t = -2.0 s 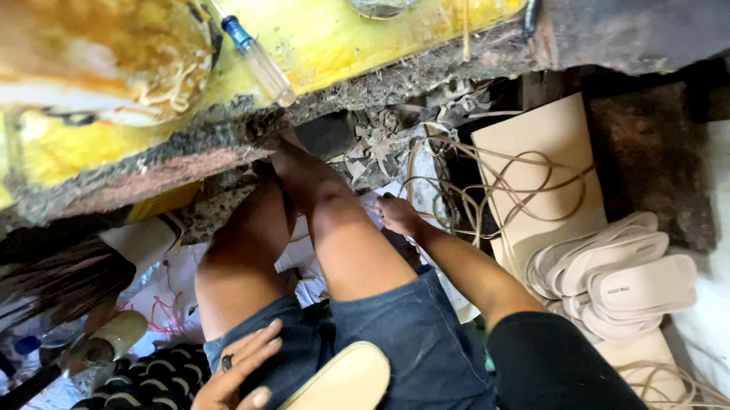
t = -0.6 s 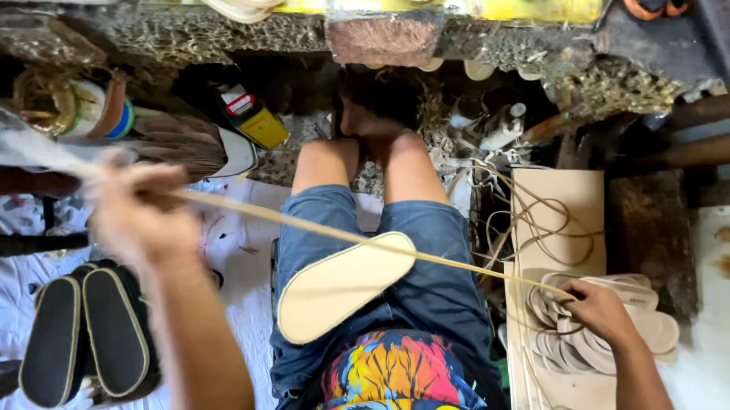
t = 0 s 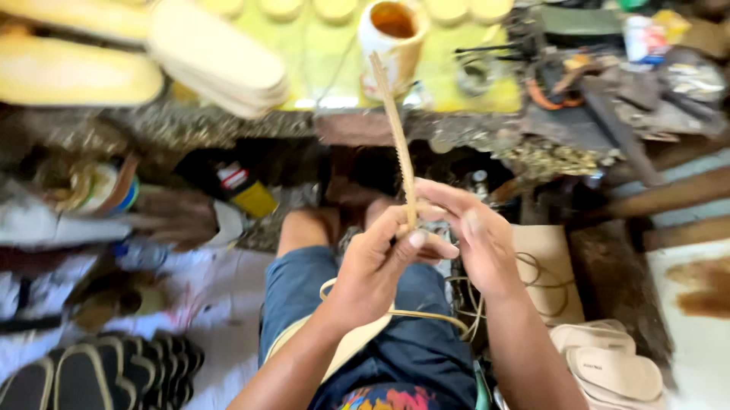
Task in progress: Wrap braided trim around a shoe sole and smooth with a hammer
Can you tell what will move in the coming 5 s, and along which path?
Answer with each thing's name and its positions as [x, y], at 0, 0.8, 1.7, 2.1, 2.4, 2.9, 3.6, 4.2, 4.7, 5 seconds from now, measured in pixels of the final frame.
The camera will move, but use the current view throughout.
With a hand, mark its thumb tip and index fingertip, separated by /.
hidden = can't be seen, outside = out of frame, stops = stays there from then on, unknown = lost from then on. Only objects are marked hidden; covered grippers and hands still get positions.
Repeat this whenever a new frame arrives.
tan braided trim strip: [407, 188] [395, 254] [402, 247] [410, 249] [424, 254] [422, 255] [413, 247] [415, 248] [421, 250] [418, 264]
orange-handled scissors: [552, 85] [552, 85] [552, 85] [552, 85] [550, 83] [566, 157] [437, 263] [438, 268] [527, 207] [579, 109]
dark-handled hammer: [614, 128] [614, 128] [632, 100] [638, 92] [631, 133] stops
left hand: [417, 235]/[436, 219] [394, 200]/[409, 202] [374, 218]/[376, 215] [379, 221]/[381, 217] [394, 223]/[393, 228] [400, 222]/[397, 228] [403, 228]/[404, 223] [402, 231]/[403, 225] [397, 227]/[397, 219] [362, 220]/[359, 208]
right hand: [467, 219]/[424, 193] [405, 261]/[392, 244] [629, 113]/[642, 96] [630, 104]/[646, 89] [545, 93]/[557, 83] [533, 165]/[531, 168] [427, 277]/[423, 270] [428, 279]/[426, 276] [519, 215]/[524, 210] [575, 112]/[600, 105]

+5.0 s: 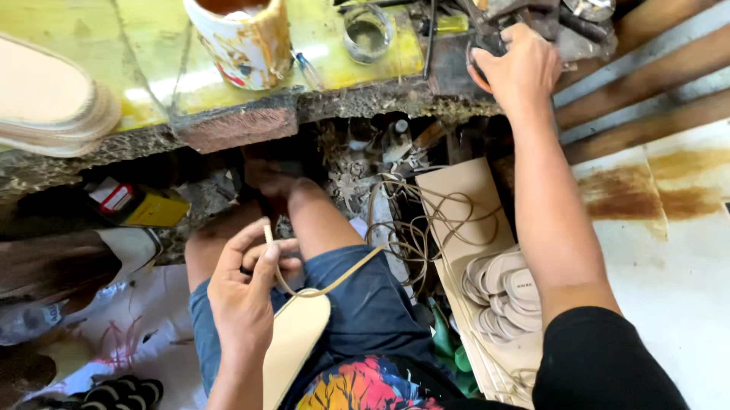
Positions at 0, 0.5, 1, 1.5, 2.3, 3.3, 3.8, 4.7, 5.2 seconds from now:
tan braided trim strip: [348, 273] [342, 273] [341, 271] [347, 267] [325, 264] stops
screwdriver with clear and blue handle: [306, 67] [306, 67] [354, 120] [441, 54] [362, 198] [340, 217] [338, 222] [336, 222] [342, 224]
left hand: [271, 245]/[265, 227] [289, 256]/[290, 241] [278, 255]/[281, 243] [297, 237]/[302, 229] [282, 237]/[282, 225] [278, 242]/[277, 231] stops
right hand: [480, 52]/[503, 41] [392, 7]/[385, 12] [365, 130]/[355, 112] [448, 46]/[440, 59] [373, 201]/[368, 191] [348, 220]/[348, 213] [347, 225]/[347, 218] [341, 224]/[345, 221] [350, 229]/[353, 225]

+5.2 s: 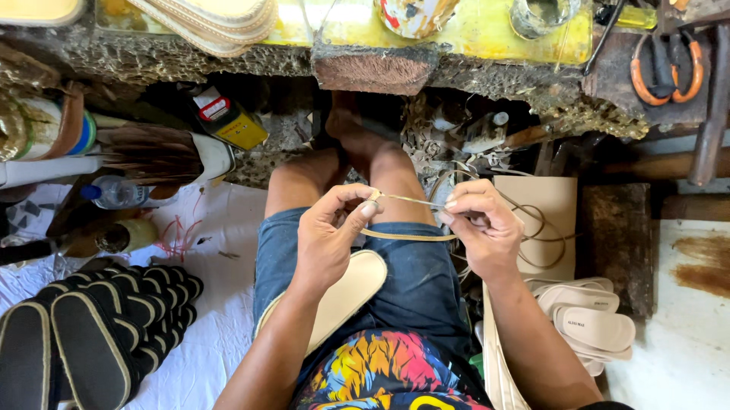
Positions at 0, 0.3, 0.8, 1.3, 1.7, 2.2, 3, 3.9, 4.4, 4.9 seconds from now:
screwdriver with clear and blue handle: [438, 205] [438, 204] [437, 206] [433, 206] [433, 209] [587, 71] outside [430, 204] [429, 212] [480, 155]
left hand: [375, 204]/[374, 195] [373, 206]/[371, 195] [375, 207]/[371, 197] [377, 209]/[373, 197] [373, 207]/[369, 197] [370, 211]/[369, 206] [344, 208]/[351, 196] [360, 209]/[362, 195] [362, 210]/[362, 196] [365, 215]/[358, 202]
right hand: [443, 212]/[449, 209] [443, 210]/[449, 207] [441, 214]/[449, 211] [437, 212]/[444, 209] [432, 215]/[441, 210] [575, 86]/[587, 69] outside [434, 212]/[433, 204] [434, 215]/[433, 212] [484, 163]/[490, 150]

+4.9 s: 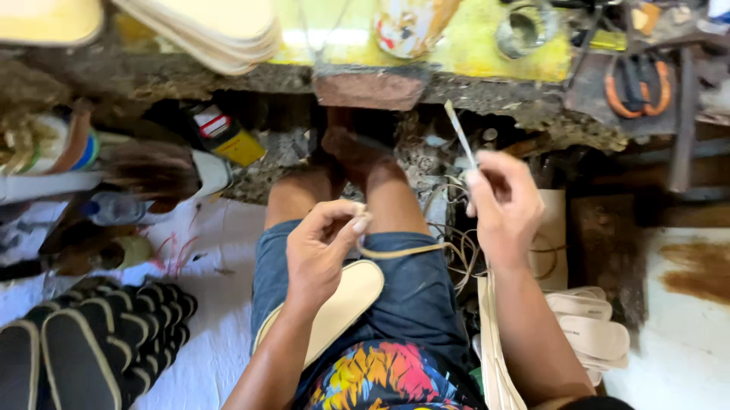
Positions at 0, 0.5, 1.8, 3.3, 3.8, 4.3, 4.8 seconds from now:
cream shoe sole: [331, 310] [331, 310] [331, 310] [366, 236] [369, 231] stops
tan braided trim strip: [405, 251] [403, 266] [412, 277] [432, 206] [426, 264] [419, 261] [421, 259]
screwdriver with clear and blue handle: [471, 162] [451, 52] hidden hidden hidden hidden hidden
left hand: [364, 220]/[358, 208] [372, 220]/[360, 215] [374, 220]/[364, 217] [357, 219]/[329, 176] [363, 215]/[332, 187] [371, 214]/[329, 189] [370, 212]/[324, 191]
right hand: [476, 169]/[480, 157] [443, 63]/[455, 39] [495, 240]/[483, 233] [456, 223]/[445, 214] [433, 269]/[427, 258] stops

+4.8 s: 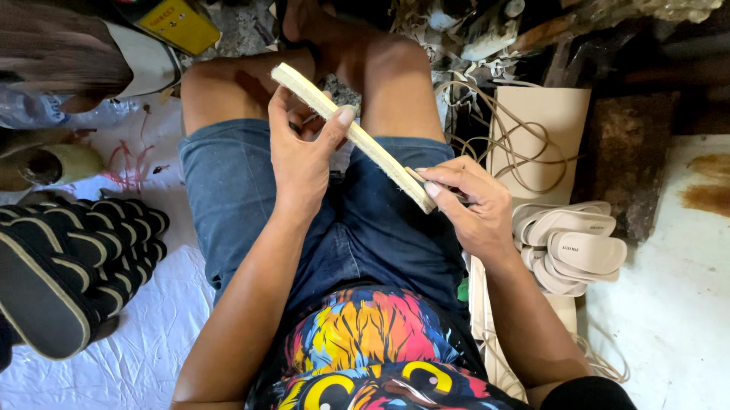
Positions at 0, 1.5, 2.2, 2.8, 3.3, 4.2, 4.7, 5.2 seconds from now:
cream shoe sole: [354, 137] [340, 184] [333, 186] [341, 184] [339, 185] [361, 218] [374, 210] [376, 216]
tan braided trim strip: [417, 177] [392, 163] [399, 158] [407, 167] [404, 173] [382, 147] [388, 151] [386, 155]
left hand: [350, 112]/[287, 83] [371, 196]/[371, 169] [376, 187]/[385, 158] [375, 186]/[391, 163] [374, 190]/[391, 166] [376, 190]/[377, 147] [374, 189]/[375, 156] [368, 190]/[370, 149]
right hand: [429, 185]/[421, 175] [394, 191]/[386, 166] [419, 158]/[413, 157] [427, 165]/[422, 163] [423, 176]/[418, 174] [416, 136]/[404, 131] [421, 147]/[413, 140] [410, 153]/[403, 155]

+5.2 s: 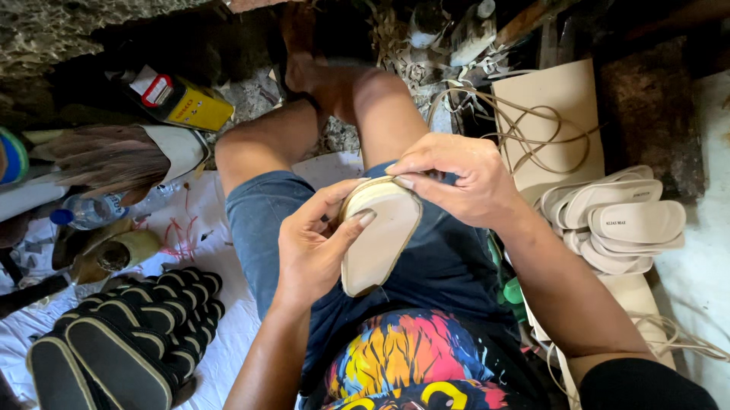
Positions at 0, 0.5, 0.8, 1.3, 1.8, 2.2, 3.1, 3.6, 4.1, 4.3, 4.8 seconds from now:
cream shoe sole: [379, 237] [365, 238] [362, 238] [346, 240] [339, 237] [334, 234] [331, 232] [360, 214] [359, 246] [359, 247] [357, 252]
tan braided trim strip: [379, 181] [356, 185] [353, 186] [335, 179] [338, 177] [336, 175] [335, 175] [325, 139] [330, 205] [328, 209] [325, 216]
left hand: [372, 215]/[365, 178] [352, 215]/[342, 182] [348, 215]/[337, 183] [343, 206]/[330, 165] [329, 202]/[320, 177] [323, 194]/[315, 172] [310, 186]/[299, 164] [308, 184]/[276, 128] [326, 231]/[325, 202] [325, 233]/[322, 205] [321, 234]/[316, 211]
right hand: [398, 174]/[392, 178] [380, 177]/[368, 182] [381, 182]/[366, 183] [352, 196]/[339, 177] [367, 178]/[351, 175] [367, 186]/[354, 179] [361, 200]/[353, 183] [354, 170]/[344, 145] [359, 201]/[342, 199] [359, 206]/[341, 205] [351, 231]/[333, 215]

